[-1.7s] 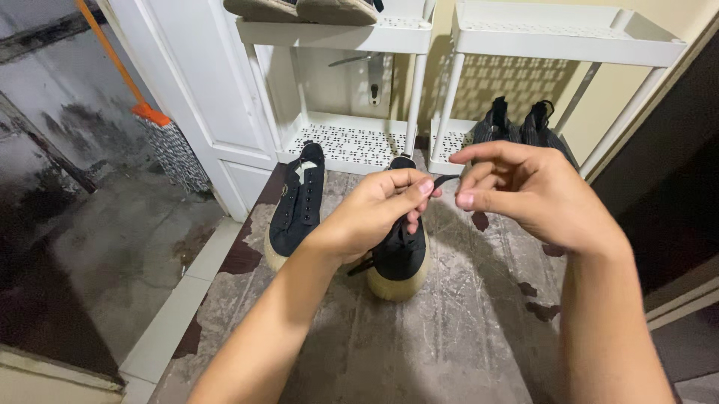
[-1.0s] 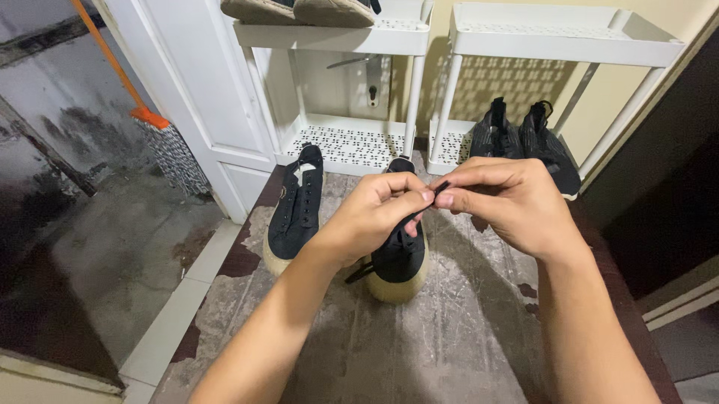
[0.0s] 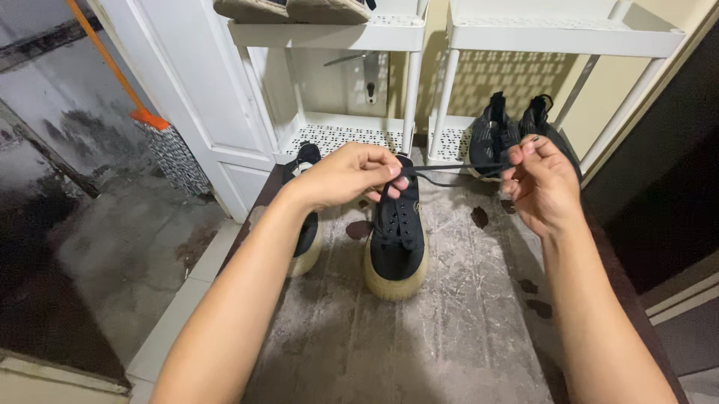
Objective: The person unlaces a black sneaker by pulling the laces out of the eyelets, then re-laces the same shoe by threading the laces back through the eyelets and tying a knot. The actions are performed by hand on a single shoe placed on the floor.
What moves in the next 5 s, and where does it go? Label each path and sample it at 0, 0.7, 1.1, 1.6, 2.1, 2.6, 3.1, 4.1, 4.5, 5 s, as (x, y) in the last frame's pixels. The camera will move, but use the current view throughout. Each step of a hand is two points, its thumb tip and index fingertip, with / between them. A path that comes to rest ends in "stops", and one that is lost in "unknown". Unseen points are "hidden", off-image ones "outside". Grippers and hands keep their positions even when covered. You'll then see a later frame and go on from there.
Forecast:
black shoelace: (433, 172) (421, 176) (394, 195) (397, 188) (402, 193) (427, 169) (411, 124) (423, 149) (440, 241) (427, 251)
left hand: (392, 169)/(395, 178) (386, 187)/(391, 189) (372, 165)/(373, 175) (385, 159)/(374, 166) (399, 169)/(387, 164) (442, 211)/(443, 167) (400, 129)/(402, 140) (396, 153)/(410, 160) (294, 139)/(304, 135) (381, 229)/(362, 207)
right hand: (528, 144)/(525, 148) (527, 145)/(527, 149) (443, 195)/(440, 197) (428, 204)/(427, 206) (428, 202)/(427, 202) (466, 108)/(462, 109) (494, 132)/(490, 136) (536, 136)/(530, 137) (613, 133)/(601, 140) (446, 190)/(440, 181)

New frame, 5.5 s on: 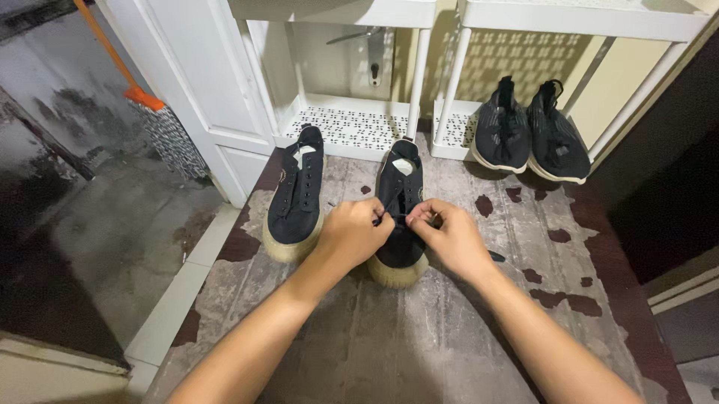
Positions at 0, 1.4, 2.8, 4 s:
black shoelace: (401, 220) (381, 221) (351, 211) (353, 211)
left hand: (387, 215)/(377, 214) (371, 207)/(373, 208) (278, 167)/(285, 168) (313, 186)/(316, 192)
right hand: (413, 223)/(414, 220) (398, 248)/(410, 198) (400, 248)/(409, 203) (400, 248)/(409, 204)

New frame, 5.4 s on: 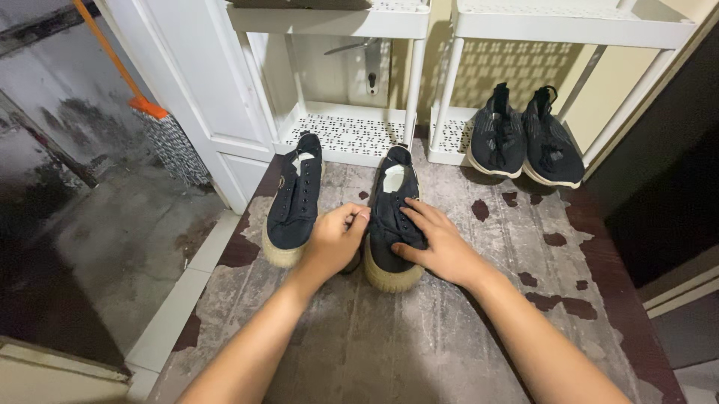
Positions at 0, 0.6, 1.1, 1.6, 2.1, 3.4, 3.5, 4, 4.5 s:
black shoelace: (371, 222) (351, 221) (351, 221) (350, 221) (385, 229) (380, 223) stops
left hand: (365, 213)/(366, 213) (323, 195)/(324, 207) (305, 189)/(313, 200) (317, 191)/(324, 201) (374, 221)/(372, 202) (378, 220)/(375, 213) (381, 219)/(377, 213) stops

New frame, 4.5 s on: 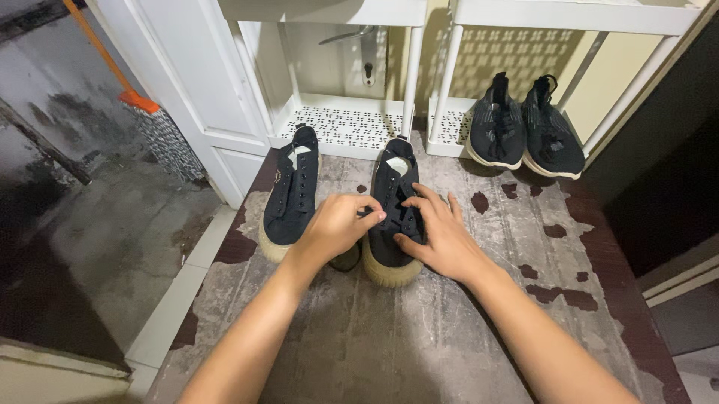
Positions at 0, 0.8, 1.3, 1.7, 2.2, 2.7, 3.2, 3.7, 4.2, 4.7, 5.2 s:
black shoelace: (376, 218) (380, 219) (363, 224) (373, 226) (362, 220) (369, 217) (342, 194) (335, 221) (338, 242) (377, 207) (382, 215)
left hand: (381, 217)/(378, 212) (384, 214)/(382, 214) (365, 219)/(365, 219) (373, 230)/(371, 221) (368, 219)/(359, 231) (360, 217)/(355, 238) (274, 168)/(279, 181) (247, 159)/(259, 162) (326, 180)/(324, 163) (384, 203)/(382, 199) (394, 213)/(392, 209)
right hand: (398, 243)/(406, 205) (398, 244)/(403, 207) (400, 240)/(407, 204) (403, 239)/(406, 202) (403, 237)/(403, 204) (383, 223)/(383, 215) (419, 206)/(420, 202) (403, 230)/(403, 224) (401, 215)/(423, 213) (394, 218)/(421, 214) (408, 209)/(420, 216)

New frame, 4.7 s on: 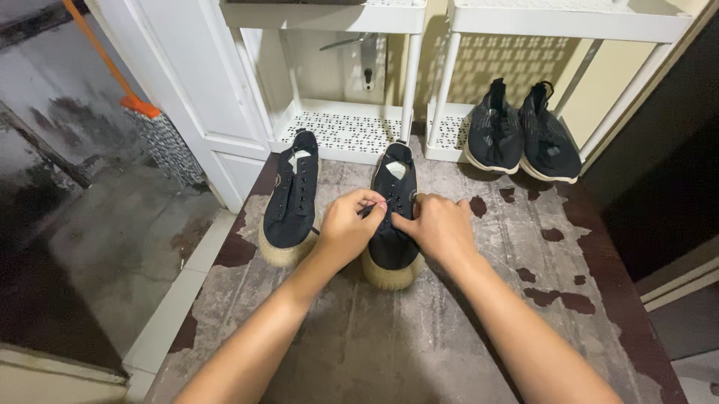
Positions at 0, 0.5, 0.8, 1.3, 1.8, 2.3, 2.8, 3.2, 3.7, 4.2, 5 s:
black shoelace: (376, 209) (381, 217) (390, 218) (395, 219) (406, 225) (410, 224) (429, 217) (440, 213) (424, 214) (411, 225) (428, 215)
left hand: (383, 205)/(381, 201) (393, 215)/(391, 211) (399, 215)/(398, 212) (404, 225)/(405, 219) stops
right hand: (393, 219)/(420, 216) (407, 212)/(418, 218) (424, 212)/(420, 220) (419, 213)/(418, 220) (415, 230)/(420, 229) (427, 219)/(429, 225) (467, 209)/(467, 214) (511, 193)/(509, 196) (448, 206)/(438, 199) (412, 220)/(422, 235) (441, 211)/(442, 210)

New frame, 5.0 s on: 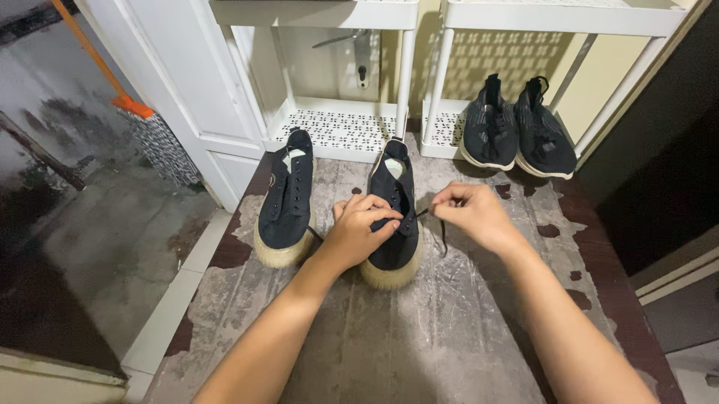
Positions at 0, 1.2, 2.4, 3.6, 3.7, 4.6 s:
black shoelace: (424, 214) (421, 218) (388, 221) (389, 220) (389, 220) (396, 222)
left hand: (396, 228)/(398, 220) (368, 199)/(377, 195) (363, 203)/(362, 184) (370, 209)/(376, 210) (367, 208)/(373, 209) (376, 215)/(378, 209)
right hand: (436, 210)/(437, 209) (449, 217)/(449, 214) (413, 221)/(417, 223) (419, 227)/(419, 221) (421, 222)/(422, 215) (421, 215)/(421, 233)

